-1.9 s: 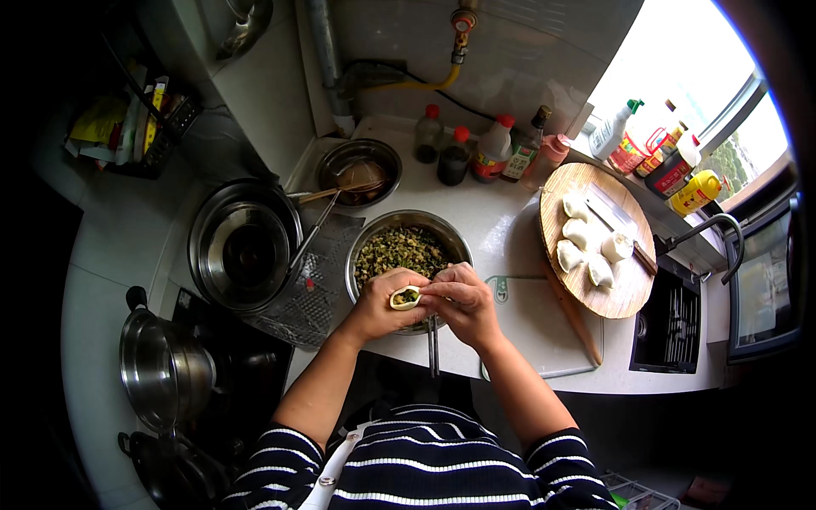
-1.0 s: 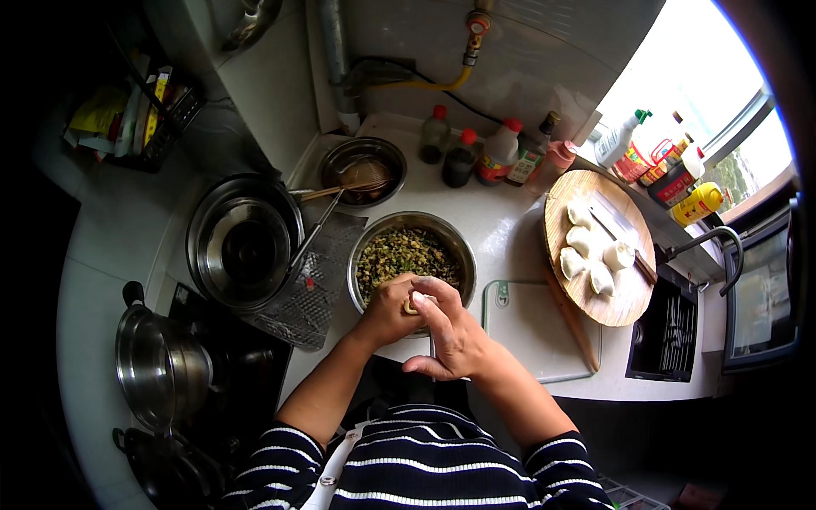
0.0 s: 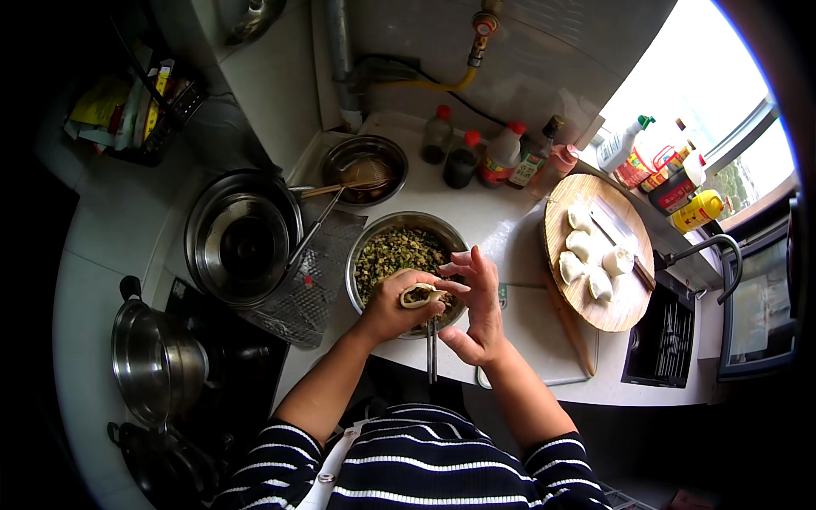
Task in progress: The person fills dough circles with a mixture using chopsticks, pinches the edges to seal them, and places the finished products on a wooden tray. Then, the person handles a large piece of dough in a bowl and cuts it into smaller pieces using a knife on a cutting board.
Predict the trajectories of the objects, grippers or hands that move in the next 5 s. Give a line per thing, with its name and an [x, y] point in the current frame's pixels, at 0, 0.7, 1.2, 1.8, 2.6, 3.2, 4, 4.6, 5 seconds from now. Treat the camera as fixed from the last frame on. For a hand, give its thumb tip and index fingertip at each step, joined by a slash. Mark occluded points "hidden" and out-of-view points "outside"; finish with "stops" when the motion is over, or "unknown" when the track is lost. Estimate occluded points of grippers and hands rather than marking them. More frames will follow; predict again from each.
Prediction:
filled dough dumpling: [420, 297] [418, 301] [411, 305] [407, 309] [415, 309] [414, 308] [417, 318] stops
left hand: [439, 307]/[439, 283] [439, 315]/[410, 247] [434, 319]/[402, 245] [428, 324]/[431, 296] [439, 325]/[442, 307] [434, 317]/[433, 300] [440, 332]/[439, 312] stops
right hand: [436, 338]/[474, 247] [435, 325]/[478, 242] [434, 313]/[464, 235] [421, 317]/[418, 292] [428, 315]/[426, 296] [410, 335]/[421, 307] [427, 325]/[426, 307] [422, 323]/[419, 309] [419, 321]/[417, 306]

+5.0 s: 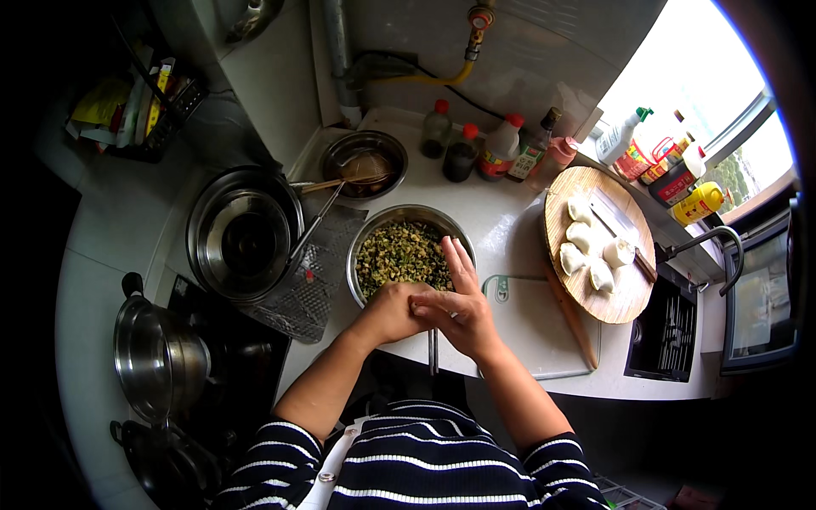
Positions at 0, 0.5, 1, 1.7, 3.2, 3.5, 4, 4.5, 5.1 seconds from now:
left hand: [435, 323]/[434, 301] [436, 320]/[431, 299] [444, 320]/[436, 294] [439, 308]/[435, 286] [423, 297]/[422, 272] [417, 291]/[415, 268] [415, 293]/[422, 272] [424, 303]/[429, 288] [420, 298]/[423, 280]
right hand: [420, 312]/[417, 297] [425, 310]/[418, 294] [430, 297]/[424, 281] [418, 285]/[413, 274] [421, 277]/[419, 266] [420, 276]/[419, 268] [429, 275]/[425, 269] [423, 292]/[418, 280] [421, 285]/[420, 275]

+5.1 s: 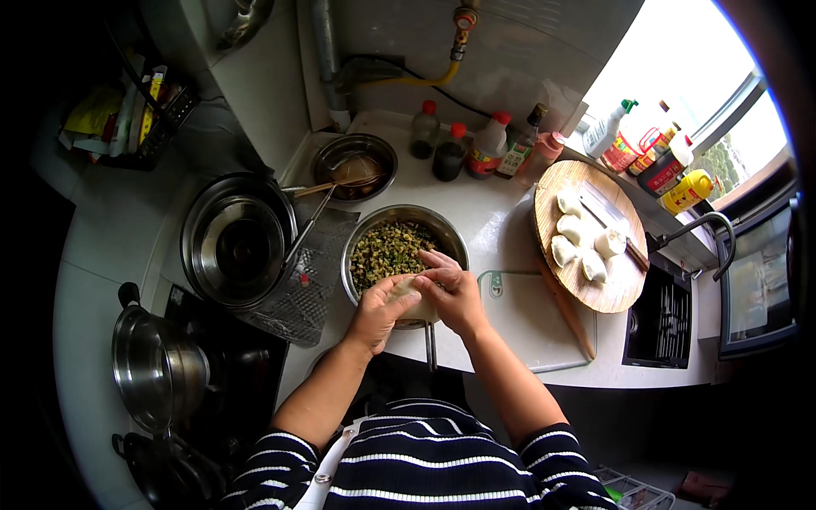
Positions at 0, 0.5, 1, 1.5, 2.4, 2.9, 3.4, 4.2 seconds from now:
filled dough dumpling: [411, 298] [409, 293] [409, 289] [411, 290] [403, 283] [406, 280] [506, 277] [621, 278]
left hand: [415, 295]/[417, 277] [415, 291]/[413, 272] [412, 290]/[409, 274] [413, 294]/[407, 273] [403, 280]/[395, 266] [391, 269]/[397, 262] [481, 254]/[500, 257] [615, 282]/[609, 268]
right hand: [415, 283]/[414, 272] [421, 280]/[419, 269] [424, 283]/[422, 272] [431, 280]/[425, 272] [430, 278]/[427, 269] [425, 287]/[436, 258] [501, 283]/[499, 258] [647, 285]/[644, 278]

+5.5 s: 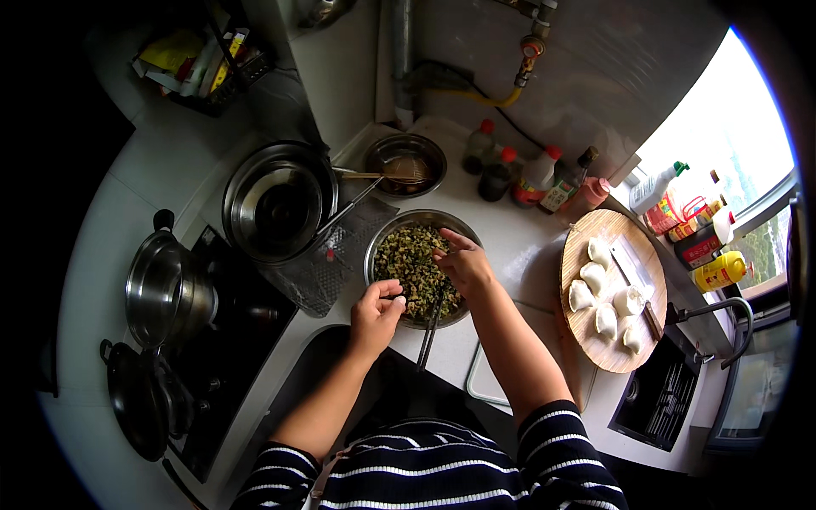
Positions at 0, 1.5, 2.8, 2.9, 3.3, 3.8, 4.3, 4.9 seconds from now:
left hand: [401, 299]/[396, 283] [440, 289]/[445, 275] [370, 346]/[327, 313] [359, 351]/[317, 317] [134, 435]/[103, 419] unknown
right hand: [438, 263]/[442, 231] [453, 261]/[450, 243] [378, 292]/[383, 283] [362, 292]/[369, 285] [165, 416]/[133, 390] unknown

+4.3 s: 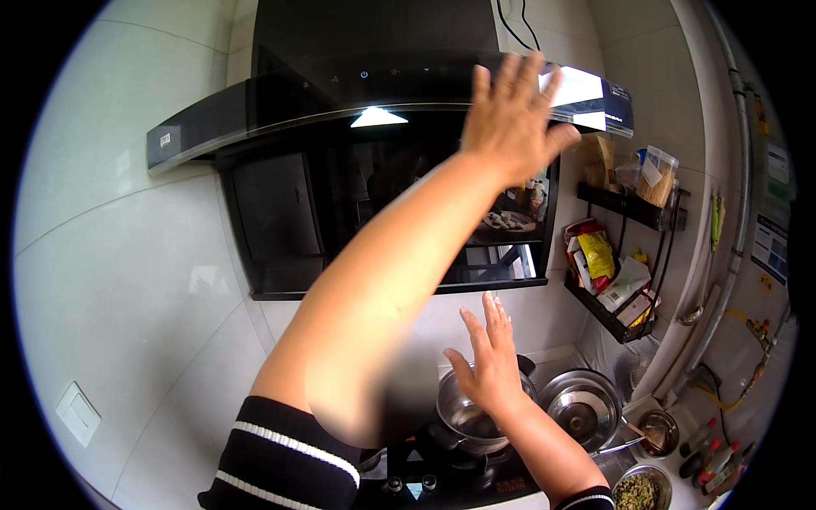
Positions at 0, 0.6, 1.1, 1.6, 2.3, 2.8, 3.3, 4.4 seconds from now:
round stove knob: [394, 484] [394, 484] [394, 484] [394, 484] [398, 483] [400, 482] [399, 482] [410, 474]
left hand: [575, 136]/[553, 69] [398, 123]/[373, 52] [317, 421]/[291, 371] [300, 508]/[290, 490] outside/[277, 500] outside/[275, 499] outside outside
right hand: [452, 354]/[466, 311] [438, 213]/[443, 162] [394, 435]/[381, 409] [405, 496]/[417, 502] [402, 481]/[415, 475] [410, 484]/[413, 475] [413, 483]/[416, 475] [422, 471]/[427, 457]

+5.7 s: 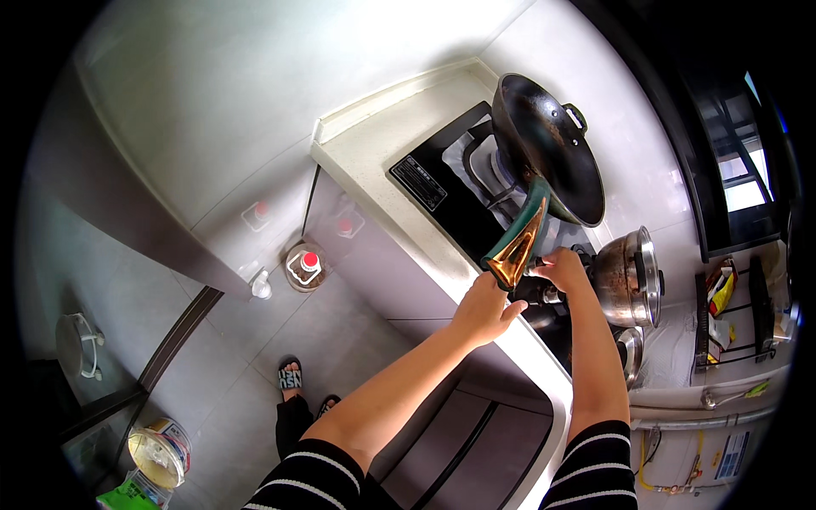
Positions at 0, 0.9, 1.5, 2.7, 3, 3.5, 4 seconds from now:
round stove knob: [535, 266] [526, 261] [525, 255] [509, 245] [509, 245] [509, 245] hidden
left hand: [521, 305]/[512, 263] [508, 322]/[506, 279] [525, 306]/[529, 267] [446, 489]/[450, 466] outside/[485, 503] outside outside
right hand: [537, 273]/[548, 267] [534, 270]/[548, 256] [533, 263]/[538, 248] outside/[449, 501] outside outside outside

